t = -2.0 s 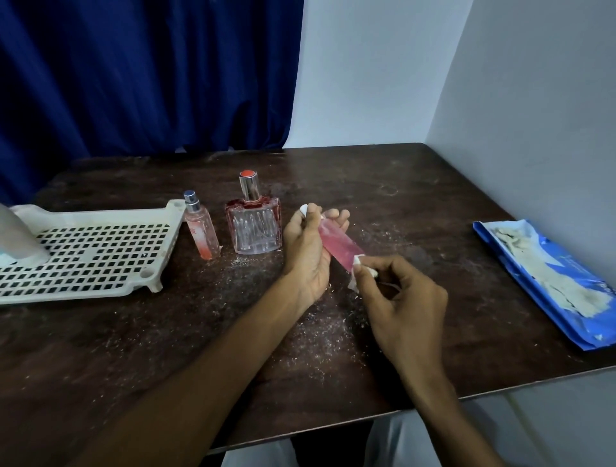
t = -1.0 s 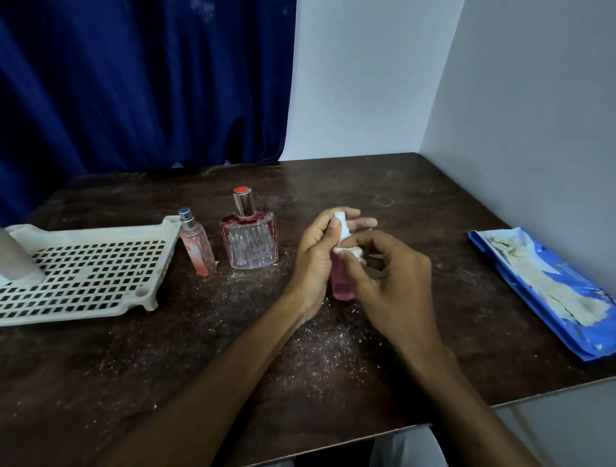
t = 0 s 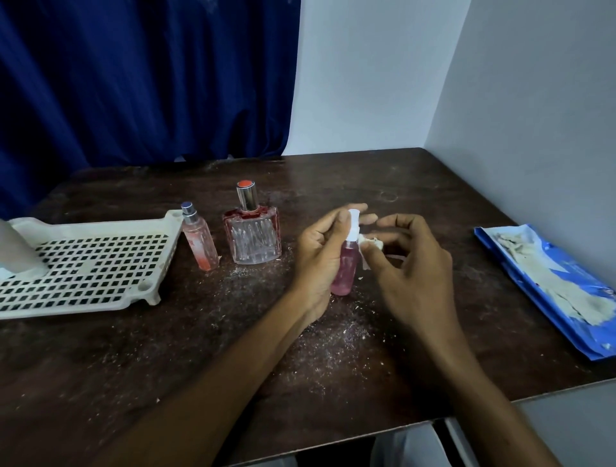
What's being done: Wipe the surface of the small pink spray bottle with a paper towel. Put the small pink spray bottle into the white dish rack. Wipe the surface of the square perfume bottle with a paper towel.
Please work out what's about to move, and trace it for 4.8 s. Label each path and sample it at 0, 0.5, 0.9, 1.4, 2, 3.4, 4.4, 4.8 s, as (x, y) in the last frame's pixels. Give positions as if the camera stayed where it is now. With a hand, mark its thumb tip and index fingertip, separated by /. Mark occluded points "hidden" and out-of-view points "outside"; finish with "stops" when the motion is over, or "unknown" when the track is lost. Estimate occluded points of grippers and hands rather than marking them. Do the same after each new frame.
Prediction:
small pink spray bottle: (347, 256) (347, 256) (346, 257) (347, 257) (306, 258) (41, 248) (48, 249) (48, 249)
crumpled white paper towel: (370, 245) (365, 237) (362, 274) (378, 269) (346, 268) (311, 273) (340, 263) (352, 255)
square glass perfume bottle: (252, 231) (252, 231) (252, 231) (252, 231) (252, 231) (252, 231) (252, 231) (301, 246)
left hand: (346, 213)/(363, 208) (349, 216)/(366, 219) (347, 217)/(366, 225) (358, 265)/(347, 226) (319, 277)/(293, 240) (57, 257)/(40, 264) (265, 195)/(263, 176) (305, 194)/(298, 187)
right hand: (365, 242)/(378, 223) (364, 236)/(377, 213) (361, 272)/(369, 258) (390, 272)/(391, 254) (349, 264)/(352, 254) (307, 273)/(312, 256) (342, 266)/(335, 252) (358, 255)/(361, 248)

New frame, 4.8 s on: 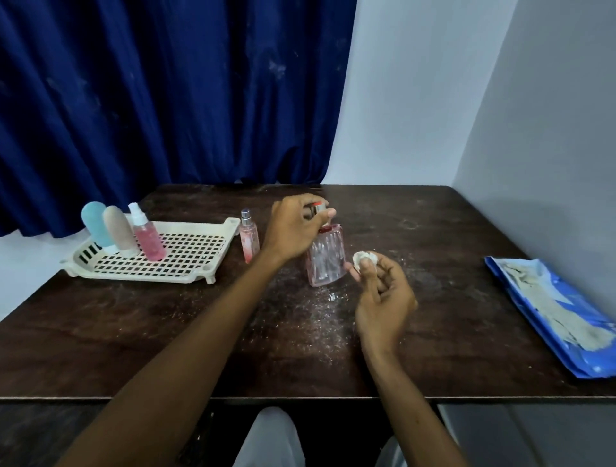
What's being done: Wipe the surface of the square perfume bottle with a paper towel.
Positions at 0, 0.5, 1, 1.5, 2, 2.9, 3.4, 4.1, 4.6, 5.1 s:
crumpled white paper towel: (364, 259) (382, 257) (372, 238) (366, 241) (356, 244) (365, 256) (356, 244) (356, 260) (360, 252) (353, 254)
square glass perfume bottle: (325, 251) (357, 266) (358, 266) (362, 268) (358, 268) stops
left hand: (332, 211)/(327, 205) (350, 216)/(355, 221) (350, 218)/(367, 217) (356, 222)/(369, 215) (358, 221)/(371, 214) (352, 215)/(381, 229) (355, 220)/(382, 232) (348, 217)/(377, 231) stops
right hand: (368, 259)/(371, 254) (384, 255)/(387, 252) (372, 236)/(375, 229) (371, 244)/(367, 245) (365, 272)/(359, 247) (367, 262)/(368, 246) (365, 242)/(356, 243) (363, 268)/(360, 261) (367, 263)/(364, 250) (357, 267)/(355, 256)

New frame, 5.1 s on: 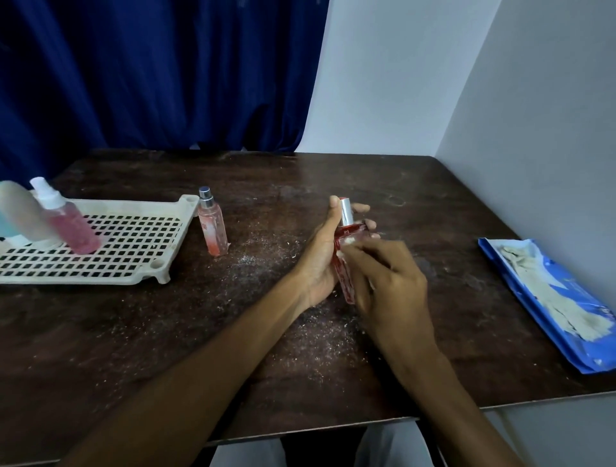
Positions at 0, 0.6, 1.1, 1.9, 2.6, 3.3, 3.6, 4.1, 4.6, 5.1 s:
crumpled white paper towel: (346, 245) (343, 255) (337, 279) (341, 289) (348, 295) (367, 262) (381, 264) stops
square glass perfume bottle: (346, 260) (346, 252) (350, 252) (349, 251) (351, 255) (351, 258) (354, 259) (358, 263) stops
left hand: (337, 198)/(370, 213) (334, 198)/(366, 214) (327, 201)/(356, 218) (326, 202)/(353, 221) (325, 200)/(352, 226) (328, 197)/(356, 221) (333, 197)/(357, 221) (344, 201)/(364, 221) (356, 203)/(367, 218) (357, 203)/(369, 222)
right hand: (351, 261)/(348, 247) (355, 260)/(350, 244) (353, 290)/(346, 274) (358, 295)/(349, 283) (364, 298)/(354, 286) (376, 269)/(371, 258) (391, 269)/(382, 260) (388, 262)/(381, 249) (385, 269)/(384, 255) (384, 266)/(381, 256)

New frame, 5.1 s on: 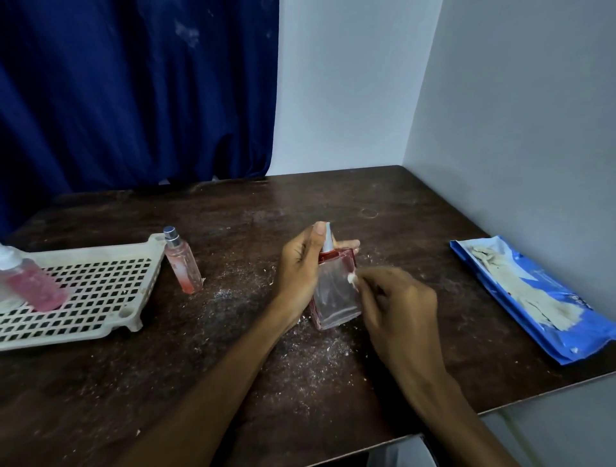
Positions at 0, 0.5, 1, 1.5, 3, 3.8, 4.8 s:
crumpled white paper towel: (352, 279) (344, 263) (367, 265) (373, 270) (330, 282) (295, 243) (288, 259)
square glass perfume bottle: (334, 284) (333, 288) (342, 287) (345, 282) (298, 268) (300, 278) (299, 283)
left hand: (323, 225)/(339, 241) (329, 228)/(344, 247) (352, 243)/(344, 248) (350, 245)/(352, 238) (281, 217)/(304, 221) (276, 215)/(316, 224) (283, 219)/(323, 233)
right hand: (359, 284)/(354, 274) (355, 275)/(349, 251) (373, 266)/(364, 255) (378, 269)/(371, 259) (338, 278)/(334, 267) (302, 247)/(293, 232) (306, 274)/(293, 258)

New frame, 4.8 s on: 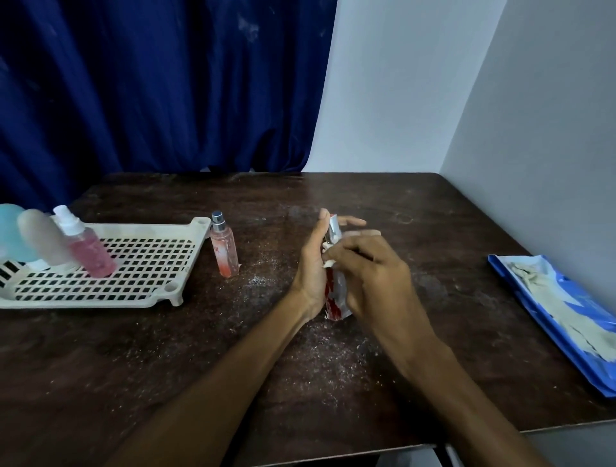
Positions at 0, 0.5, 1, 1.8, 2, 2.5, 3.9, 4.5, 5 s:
crumpled white paper towel: (328, 254) (344, 249) (351, 253) (358, 271) (347, 255) (352, 263) (346, 275) (343, 277) (340, 283)
left hand: (326, 215)/(362, 232) (328, 209)/(364, 229) (328, 211)/(365, 230) (336, 212)/(370, 231) (334, 212)/(367, 234) (333, 212)/(365, 236) (325, 211)/(348, 238) (313, 211)/(337, 239) (307, 214)/(335, 240)
right hand: (345, 270)/(333, 254) (354, 263)/(348, 237) (362, 262)/(350, 243) (369, 280)/(361, 258) (357, 264)/(353, 245) (361, 273)/(355, 252) (355, 292)/(347, 273) (350, 289)/(339, 275) (347, 294)/(337, 287)

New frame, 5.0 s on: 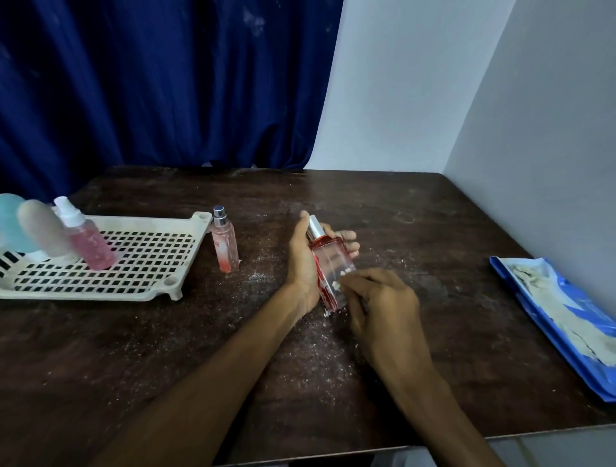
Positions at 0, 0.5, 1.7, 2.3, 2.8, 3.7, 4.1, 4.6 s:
crumpled white paper towel: (340, 281) (345, 291) (364, 289) (371, 291) (372, 269) (339, 295) (350, 280) (367, 264)
square glass perfume bottle: (333, 268) (341, 266) (338, 267) (341, 268) (332, 260) (326, 255) stops
left hand: (308, 211)/(335, 238) (333, 215)/(346, 228) (334, 224)/(337, 231) (337, 228)/(340, 231) (317, 221)/(324, 225) (308, 226)/(313, 233) (307, 223)/(314, 230) (306, 216)/(311, 221)
right hand: (347, 293)/(337, 285) (349, 305)/(343, 292) (371, 294)/(362, 283) (377, 286)/(370, 284) (377, 269)/(375, 262) (341, 293)/(343, 286) (352, 279)/(350, 275) (373, 260)/(374, 252)

